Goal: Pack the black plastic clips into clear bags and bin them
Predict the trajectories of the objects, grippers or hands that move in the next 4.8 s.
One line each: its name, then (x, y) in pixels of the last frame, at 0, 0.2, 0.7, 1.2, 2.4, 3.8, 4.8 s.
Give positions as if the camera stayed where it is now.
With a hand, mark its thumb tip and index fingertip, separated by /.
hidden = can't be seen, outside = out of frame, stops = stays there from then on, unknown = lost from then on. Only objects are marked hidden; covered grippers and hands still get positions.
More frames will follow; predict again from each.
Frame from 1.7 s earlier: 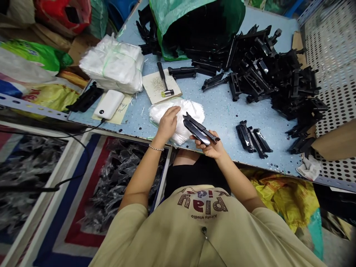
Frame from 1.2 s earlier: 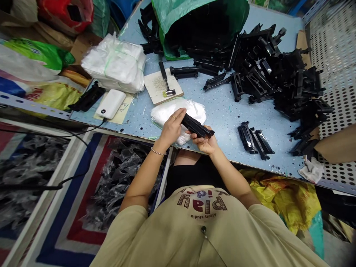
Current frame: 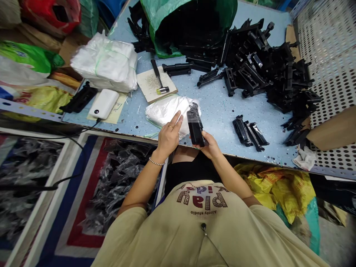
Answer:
black plastic clip: (195, 128) (193, 128) (164, 155) hidden hidden hidden hidden
black plastic clip: (241, 130) (241, 130) (241, 130) (221, 130) (201, 94) hidden hidden
black plastic clip: (256, 136) (256, 136) (256, 136) (256, 136) (256, 136) (250, 131) (199, 96)
clear plastic bag: (193, 113) (192, 116) (172, 145) hidden hidden hidden hidden
left hand: (175, 129)/(185, 117) (186, 137)/(196, 126) (185, 149)/(191, 136) (175, 135)/(173, 130) (171, 117)/(178, 112) (166, 133)/(166, 134) (179, 113)/(181, 113)
right hand: (201, 130)/(194, 135) (199, 128)/(197, 131) (220, 136)/(214, 131) (227, 131)/(218, 130) (202, 105)/(198, 109) (244, 140)/(247, 139) (199, 100)/(197, 105)

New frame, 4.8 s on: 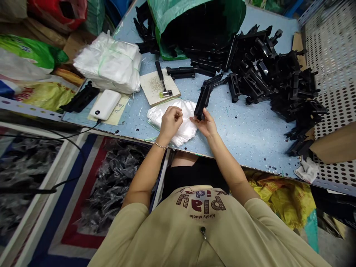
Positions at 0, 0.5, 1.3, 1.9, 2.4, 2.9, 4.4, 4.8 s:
black plastic clip: (203, 102) (202, 128) (193, 120) hidden hidden hidden hidden hidden
black plastic clip: (216, 80) (216, 80) (216, 80) (216, 80) (213, 86) (216, 138) (228, 142) (217, 129)
clear plastic bag: (181, 119) (179, 120) (194, 116) hidden hidden hidden hidden hidden
left hand: (181, 117)/(183, 117) (171, 120)/(177, 118) (192, 147)/(205, 136) unknown
right hand: (202, 105)/(200, 110) (209, 136)/(201, 137) (196, 131)/(196, 134) (196, 123)/(190, 116) (209, 91)/(203, 83) (226, 147)/(226, 137) (226, 146)/(222, 157) (223, 143)/(221, 154)

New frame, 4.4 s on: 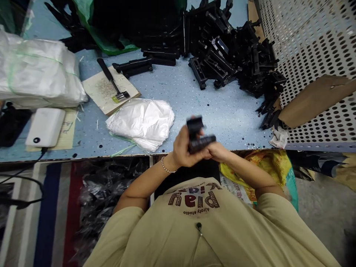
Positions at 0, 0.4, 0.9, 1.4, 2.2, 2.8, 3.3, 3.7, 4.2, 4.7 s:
black plastic clip: (198, 136) (186, 124) (190, 132) (225, 139) stops
black plastic clip: (197, 73) (197, 73) (196, 72) (198, 130) (180, 124) (211, 133) stops
black plastic clip: hidden hidden hidden (211, 72) (211, 72) (187, 107) (195, 134) (191, 129) (187, 134) hidden
black plastic clip: hidden hidden hidden hidden (227, 80) (227, 80) (227, 80) (227, 80) (226, 80) (201, 121)
left hand: (201, 134)/(195, 121) (196, 123)/(188, 115) (191, 124)/(185, 114) (203, 124)/(203, 125) unknown
right hand: (198, 140)/(199, 152) (196, 138)/(199, 148) (197, 81)/(201, 79) (206, 120)/(207, 111) (193, 126)/(191, 135) (197, 118)/(198, 103) (200, 117)/(200, 119) (195, 148)/(199, 151) (219, 86)/(214, 81) (209, 144)/(207, 137)

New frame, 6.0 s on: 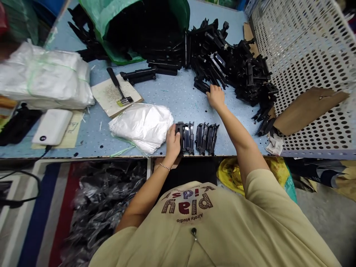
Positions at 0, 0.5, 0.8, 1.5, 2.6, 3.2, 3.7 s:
black plastic clip: (180, 138) (184, 132) stops
black plastic clip: (203, 87) (205, 108) (198, 129) (187, 133) (159, 112) (151, 109) (149, 140)
left hand: (180, 131)/(176, 124) (197, 127)/(191, 116) (201, 128)/(201, 127) (192, 133)/(191, 133) (156, 129)/(152, 131) (133, 133)/(142, 127) (140, 136)/(144, 119)
right hand: (207, 92)/(209, 87) (209, 120)/(208, 122) (211, 131)/(207, 125) (195, 147)/(198, 155) (179, 118)/(175, 124) (169, 112)/(164, 119) (174, 139)/(165, 147)

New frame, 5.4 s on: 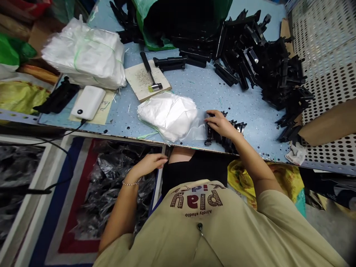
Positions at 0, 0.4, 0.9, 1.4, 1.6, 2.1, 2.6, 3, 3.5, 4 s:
black plastic clip: (209, 131) (209, 131) (209, 131) (209, 131) (209, 131) (209, 131) (211, 130) (200, 122) (208, 113) (187, 105)
left hand: (174, 156)/(177, 156) (193, 127)/(193, 116) (165, 106)/(168, 97) (144, 91)/(137, 88) (137, 83)/(132, 82) (137, 97)/(131, 91) (177, 124)/(176, 128) (173, 121)/(173, 124) (176, 122)/(176, 125) (171, 122)/(173, 123)
right hand: (209, 123)/(202, 121) (207, 122)/(203, 119) (185, 123)/(180, 124) (170, 124)/(167, 113) (164, 125)/(161, 113) (167, 126)/(163, 116) (217, 119)/(205, 119) (207, 121)/(203, 117) (219, 116)/(214, 109) (187, 118)/(188, 121)

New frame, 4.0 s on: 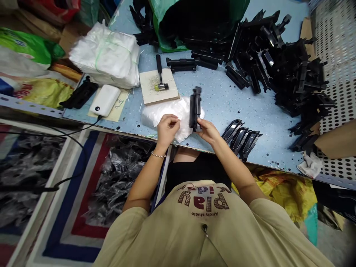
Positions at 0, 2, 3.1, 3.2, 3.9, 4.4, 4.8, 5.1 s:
black plastic clip: (240, 139) (240, 139) (240, 139) (240, 139) (239, 148) (227, 131) (228, 112) (203, 105)
black plastic clip: (231, 131) (221, 113) (197, 129) (191, 134) (154, 174) hidden hidden hidden
clear plastic bag: hidden hidden (186, 115) (186, 126) (158, 165) hidden hidden hidden
left hand: (178, 123)/(179, 123) (175, 150)/(174, 151) (174, 120)/(182, 110) (174, 122)/(185, 110) (160, 169)/(165, 163) (181, 153)/(181, 153) (190, 122)/(186, 123) (185, 118)/(182, 120)
right hand: (194, 119)/(194, 122) (231, 124)/(229, 113) (209, 140)/(200, 141) (202, 139)/(194, 145) (232, 140)/(222, 138) (239, 134)/(230, 122) (226, 128)/(221, 124) (207, 115)/(198, 118)

